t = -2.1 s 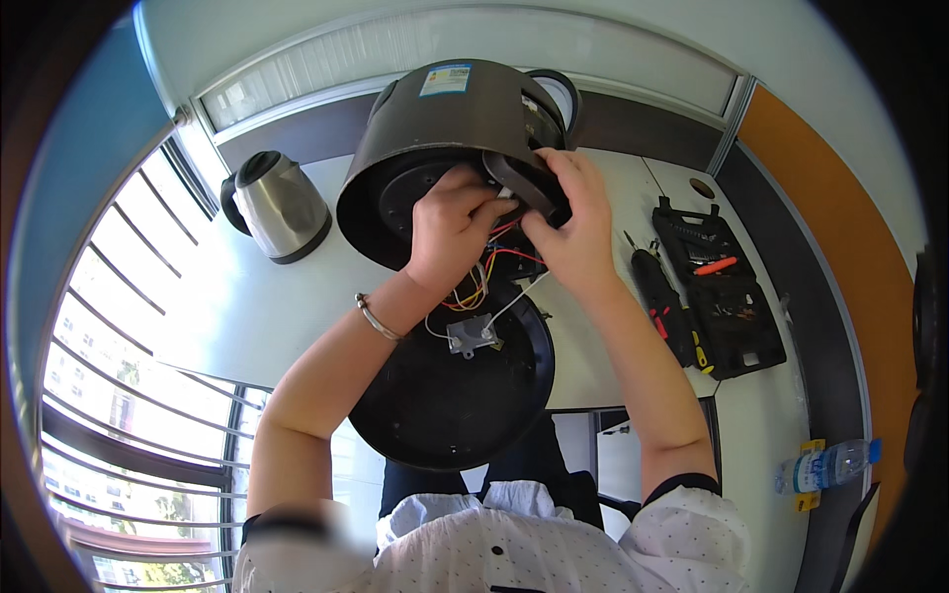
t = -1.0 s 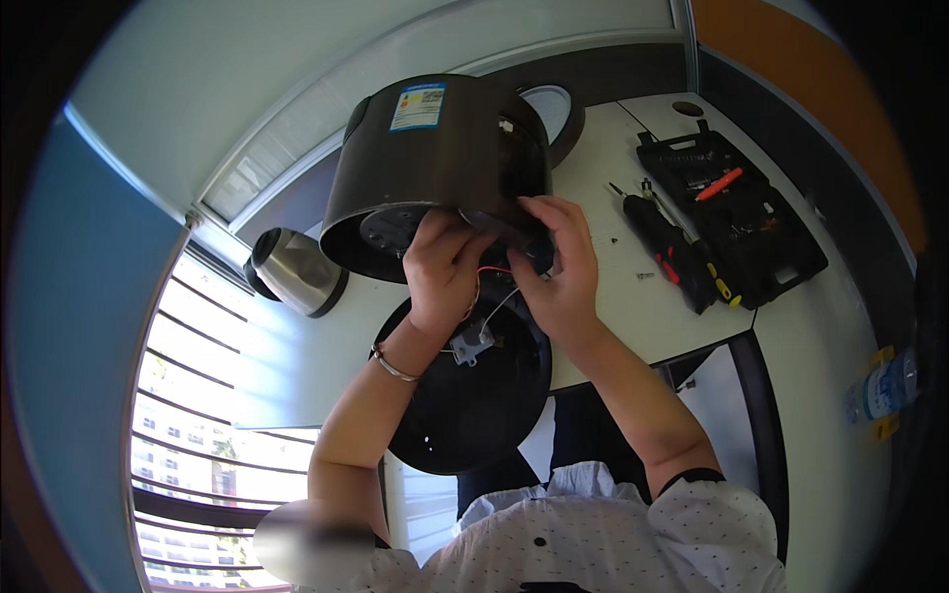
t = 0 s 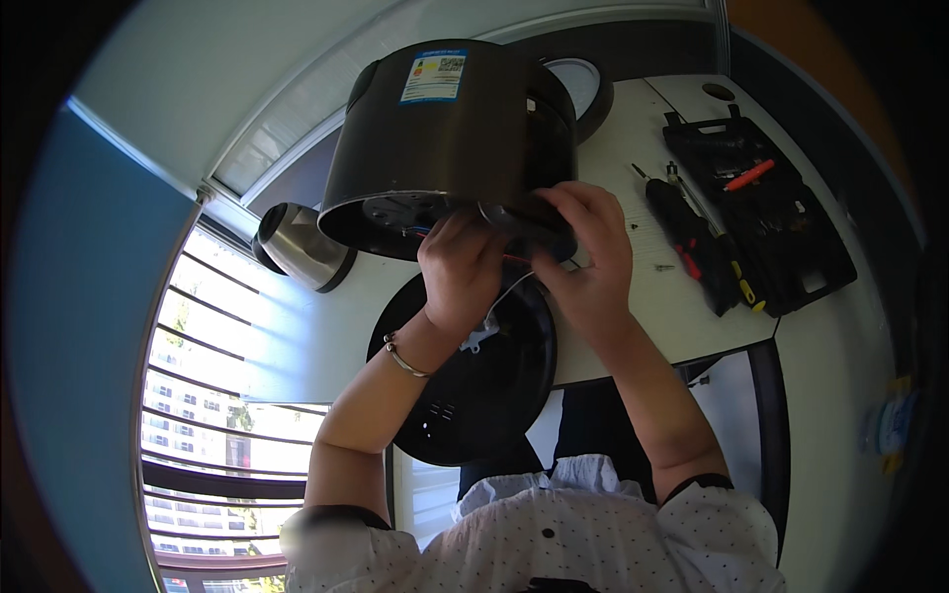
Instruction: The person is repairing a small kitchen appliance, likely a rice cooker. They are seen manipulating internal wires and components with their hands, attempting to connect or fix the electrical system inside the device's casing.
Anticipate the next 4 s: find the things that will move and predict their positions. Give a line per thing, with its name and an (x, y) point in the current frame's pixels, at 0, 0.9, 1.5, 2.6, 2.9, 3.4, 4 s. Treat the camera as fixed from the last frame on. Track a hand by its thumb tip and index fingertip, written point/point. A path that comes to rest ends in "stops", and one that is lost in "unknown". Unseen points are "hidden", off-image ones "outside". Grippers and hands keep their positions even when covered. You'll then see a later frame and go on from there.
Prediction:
dark brown rice cooker body: (449, 148) (438, 175) (459, 182) (473, 174) (471, 175) (472, 176) (460, 180)
left hand: (502, 232)/(506, 228) (522, 221)/(516, 218) (534, 209)/(531, 211) (548, 234)/(544, 224) (546, 237)/(542, 224) (549, 239)/(543, 225) (540, 232)/(538, 228)
right hand: (543, 244)/(544, 194) (563, 237)/(566, 177) (567, 222)/(573, 150) (586, 207)/(578, 163) (579, 212)/(573, 166) (578, 218)/(580, 157) (562, 224)/(575, 168)

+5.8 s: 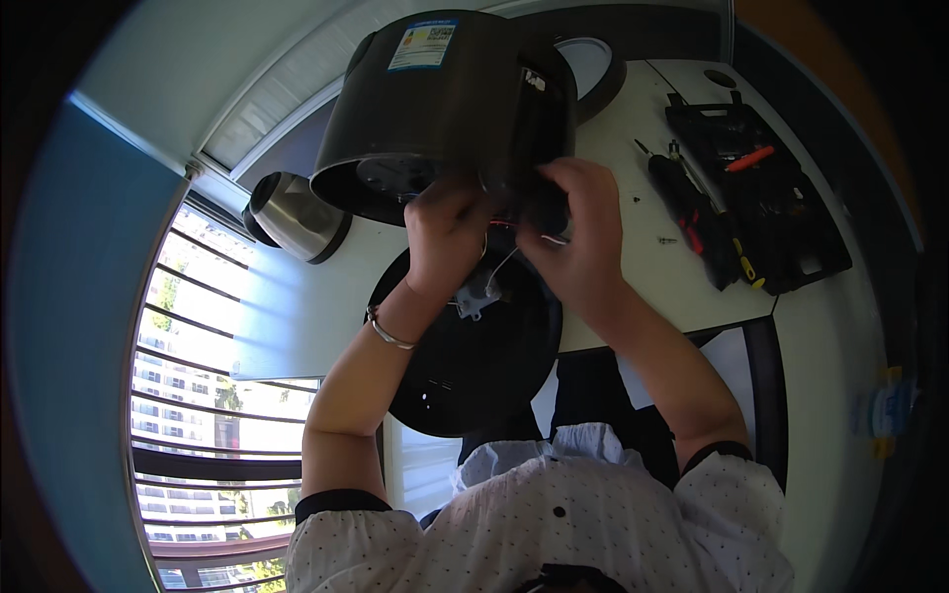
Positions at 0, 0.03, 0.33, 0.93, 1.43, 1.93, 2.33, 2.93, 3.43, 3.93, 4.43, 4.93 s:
dark brown rice cooker body: (448, 122) (448, 120) (463, 121) (463, 143) (475, 149) (482, 146) (480, 148) (474, 150) (470, 153) (468, 150) (448, 151) (441, 121)
left hand: (493, 195)/(495, 190) (489, 200)/(491, 196) (474, 232)/(486, 224) (516, 238)/(521, 228) (525, 246)/(521, 232) (524, 248)/(524, 234) (515, 249)/(518, 237) (517, 249)/(520, 236) (513, 221)/(507, 224) (524, 226)/(516, 208) (513, 222)/(509, 223) (536, 230)/(515, 217)
right hand: (531, 215)/(545, 166) (529, 219)/(544, 171) (529, 251)/(542, 205) (556, 257)/(581, 205) (563, 229)/(604, 170) (551, 226)/(602, 167) (560, 231)/(602, 175) (560, 225)/(592, 176) (557, 224)/(589, 178) (560, 220)/(584, 171) (538, 238)/(569, 182) (535, 242)/(548, 196)

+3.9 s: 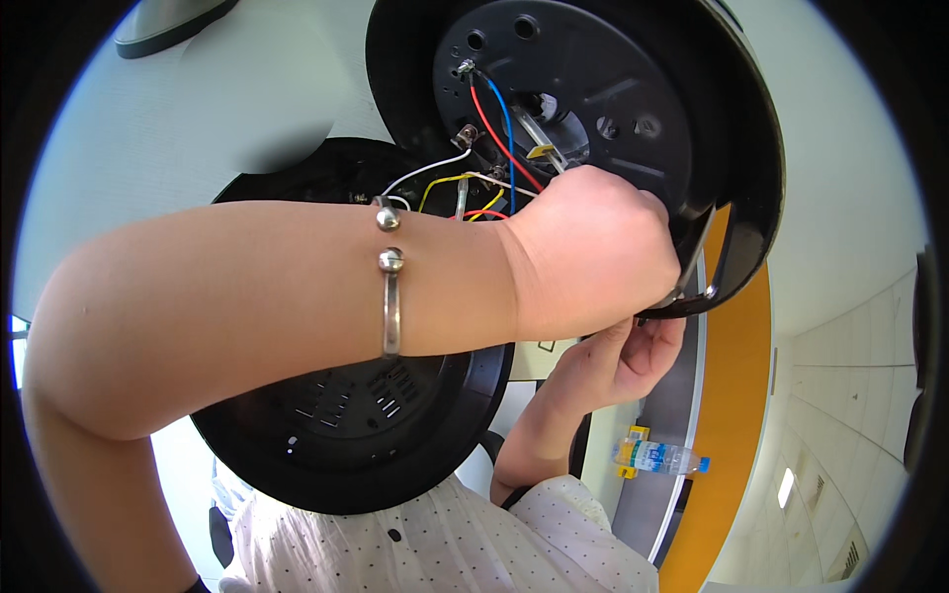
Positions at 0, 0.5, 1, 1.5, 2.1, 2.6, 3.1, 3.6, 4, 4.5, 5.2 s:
dark brown rice cooker body: (575, 126) (593, 124) (653, 122) (672, 145) (670, 146) (658, 129) (681, 141) (678, 138) (647, 127) (613, 111) (635, 115)
left hand: (597, 282)/(607, 261) (605, 279)/(596, 272) (609, 298)/(598, 267) (623, 272)/(604, 261) (619, 269)/(599, 257) (636, 272)/(685, 286) (642, 265)/(670, 277) (656, 256)/(678, 272) (634, 242)/(675, 257) (582, 223)/(658, 222) (576, 205)/(677, 138)
right hand: (620, 298)/(667, 286) (586, 293)/(660, 289) (564, 283)/(636, 279) (552, 275)/(645, 264) (571, 248)/(652, 259) (587, 246)/(643, 255) (574, 246)/(651, 251) (571, 233)/(649, 238) (606, 237)/(665, 244) (613, 239)/(669, 246) (605, 242)/(669, 244)

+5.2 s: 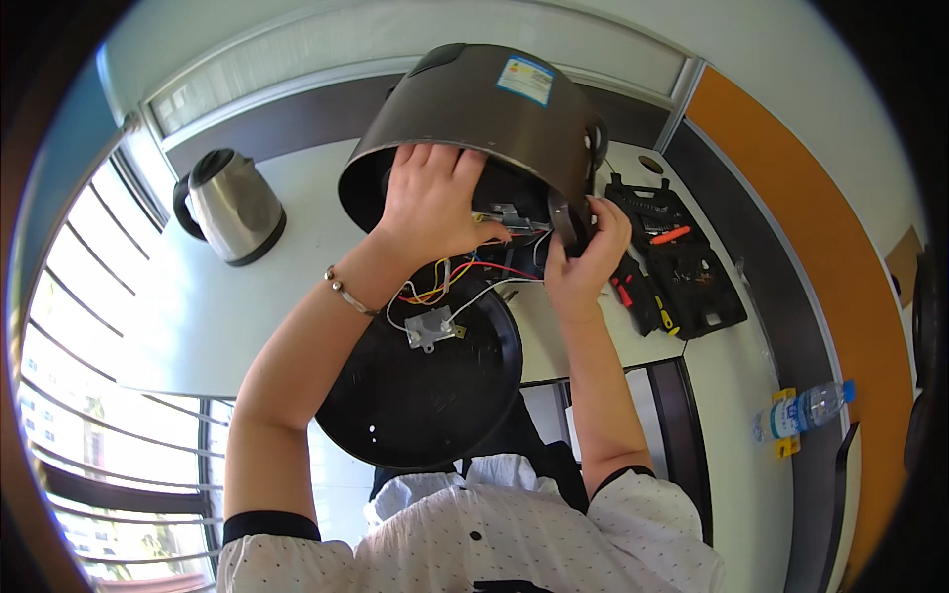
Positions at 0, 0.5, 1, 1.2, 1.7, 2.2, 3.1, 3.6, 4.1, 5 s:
dark brown rice cooker body: (472, 151) (485, 155) (480, 154) (476, 156) (476, 151) (507, 157) (490, 157) (497, 170) (502, 170) (498, 179)
small metal bracket lever: hidden hidden (508, 294) (508, 294) (508, 294) (508, 294) (508, 294) (508, 294) (510, 304) (537, 322)
left hand: (498, 228)/(489, 141) (504, 226)/(483, 134) (508, 223)/(484, 130) (509, 225)/(486, 132) (509, 228)/(479, 138) (489, 232)/(460, 134) (505, 228)/(479, 122) (502, 224)/(480, 122) (498, 219)/(479, 122) (477, 203)/(474, 116)
right hand: (558, 234)/(590, 198) (549, 233)/(587, 198) (549, 234)/(588, 199) (548, 236)/(588, 198) (548, 238)/(592, 201) (545, 242)/(587, 207) (532, 229)/(591, 194) (600, 294)/(609, 280) (516, 304)/(511, 294) (542, 322)/(535, 297)

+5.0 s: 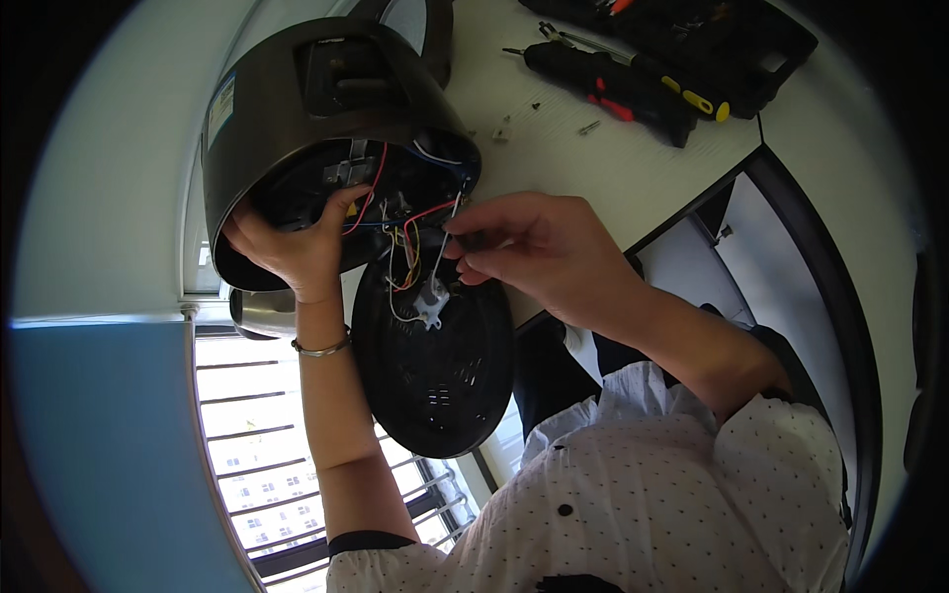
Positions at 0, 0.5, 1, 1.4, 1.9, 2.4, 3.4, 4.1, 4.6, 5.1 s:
small metal bracket lever: (472, 255) (497, 255) (458, 287) (411, 241) (384, 211) (371, 199) (375, 195) stops
right hand: (474, 253)/(449, 229) (484, 229)/(473, 218) (444, 248)/(452, 266) (420, 215)/(416, 220) (395, 185)/(400, 180) (375, 172)/(376, 167) (370, 170)/(374, 177) (370, 159)/(372, 166) (371, 161)/(373, 169) (372, 169)/(379, 169)

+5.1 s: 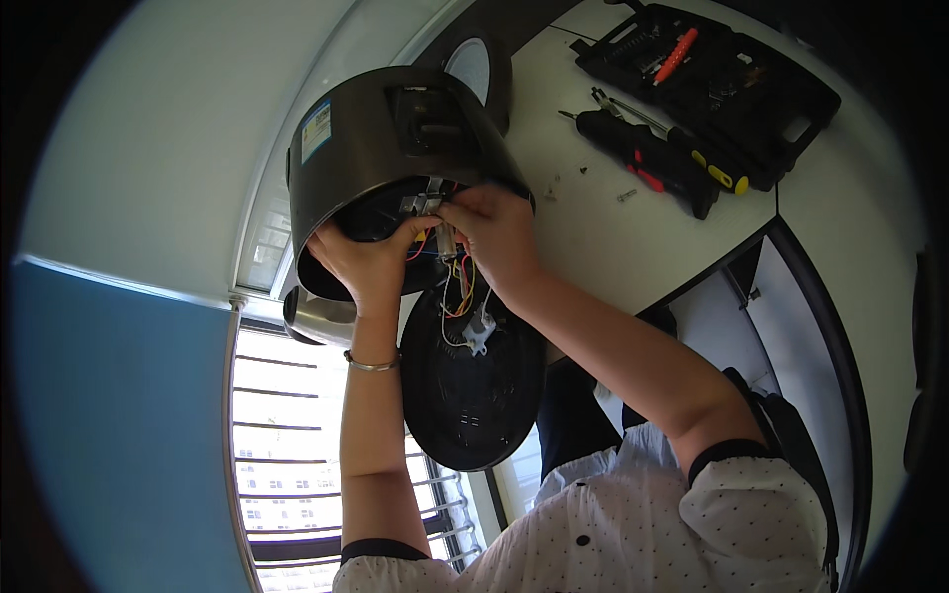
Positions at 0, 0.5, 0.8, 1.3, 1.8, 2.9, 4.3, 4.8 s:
small metal bracket lever: (446, 236) (541, 271) (600, 252) (604, 250) stops
left hand: (432, 212)/(329, 189) (431, 212)/(333, 188) (435, 209)/(333, 183) (434, 211)/(331, 189) (439, 213)/(332, 188) (427, 212)/(332, 185) (412, 203)/(325, 182) (415, 205)/(319, 188)
right hand: (441, 210)/(446, 211) (532, 247)/(533, 241) (592, 231)/(592, 225) (512, 183)/(519, 132) (455, 172)/(435, 124) (458, 164)/(438, 118) (448, 161)/(450, 127) (450, 172)/(450, 119)

